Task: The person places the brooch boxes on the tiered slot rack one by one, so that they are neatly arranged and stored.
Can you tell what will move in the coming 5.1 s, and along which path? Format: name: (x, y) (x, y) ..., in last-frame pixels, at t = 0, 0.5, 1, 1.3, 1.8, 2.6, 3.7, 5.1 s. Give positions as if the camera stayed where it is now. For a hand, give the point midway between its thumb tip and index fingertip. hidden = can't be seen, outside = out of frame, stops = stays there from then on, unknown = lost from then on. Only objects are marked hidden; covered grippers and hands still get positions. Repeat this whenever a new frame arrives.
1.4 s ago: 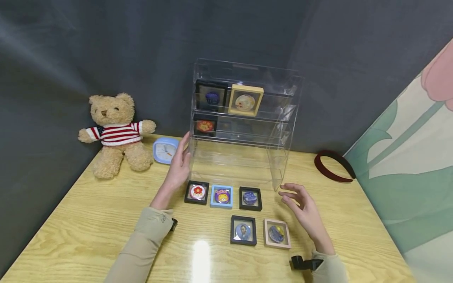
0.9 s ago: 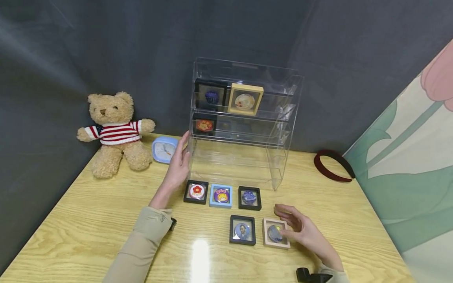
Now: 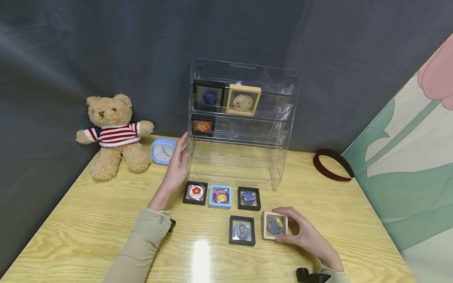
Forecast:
pale pink brooch box: (275, 226) (275, 222) (276, 219) (276, 209) (276, 185) (264, 158) (239, 124) (228, 128)
right hand: (279, 225) (281, 221) (286, 214) (289, 204) (289, 181) (277, 153) (250, 120) (238, 123)

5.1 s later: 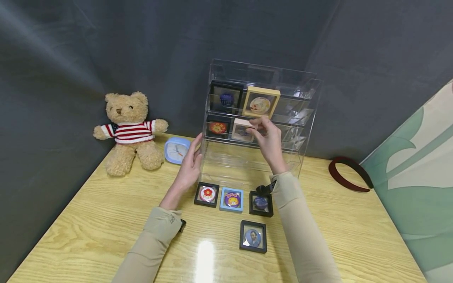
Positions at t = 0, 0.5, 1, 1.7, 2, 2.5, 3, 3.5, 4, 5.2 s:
black box with portrait brooch: (253, 237) (253, 237) (253, 237) (253, 237) (253, 237) (253, 237) (253, 237) (253, 236) (255, 235) (276, 200)
right hand: (253, 126) (256, 125) (263, 123) (277, 145) (279, 164) (281, 190) (274, 218) (265, 235) (265, 237) (290, 198)

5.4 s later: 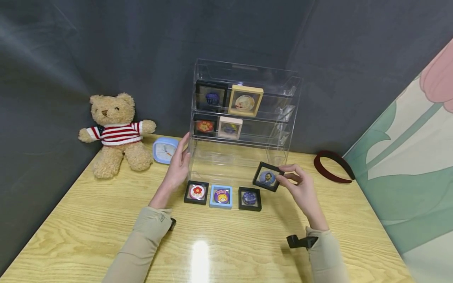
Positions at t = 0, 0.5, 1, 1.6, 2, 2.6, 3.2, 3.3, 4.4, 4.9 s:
black box with portrait brooch: (268, 177) (270, 145) (264, 130) (256, 127) (253, 131) stops
right hand: (284, 175) (285, 141) (279, 125) (270, 122) (267, 126) (267, 126) (277, 122) (279, 124) (285, 164) (284, 180)

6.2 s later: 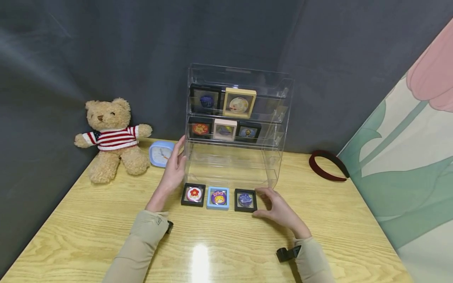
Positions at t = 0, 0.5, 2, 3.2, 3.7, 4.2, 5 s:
black box with starry blue brooch: (246, 200) (246, 201) (256, 191) (274, 123) (273, 121) (270, 124) (267, 130)
right hand: (259, 200) (259, 201) (272, 186) (289, 117) (287, 114) (283, 119) (282, 127)

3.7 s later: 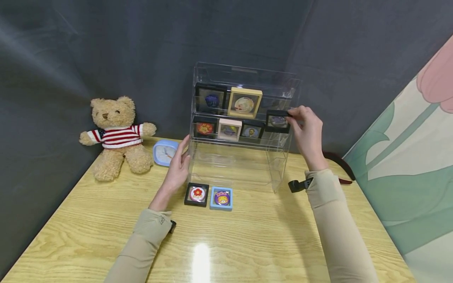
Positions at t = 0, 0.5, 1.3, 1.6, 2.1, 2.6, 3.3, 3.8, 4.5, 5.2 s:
black box with starry blue brooch: (278, 122) (275, 125) (272, 131) stops
right hand: (292, 115) (288, 119) (287, 127) (285, 127) (287, 123) (279, 139) (256, 174) (242, 191) (234, 197) (235, 198)

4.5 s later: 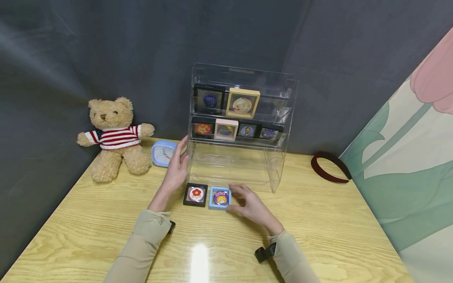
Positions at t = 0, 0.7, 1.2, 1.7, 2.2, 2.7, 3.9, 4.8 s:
light blue brooch box: (220, 198) (220, 199) (221, 198) (219, 202) (222, 200) (224, 193) (215, 148) (205, 151)
right hand: (233, 197) (233, 198) (234, 198) (232, 204) (233, 202) (235, 190) (227, 146) (217, 149)

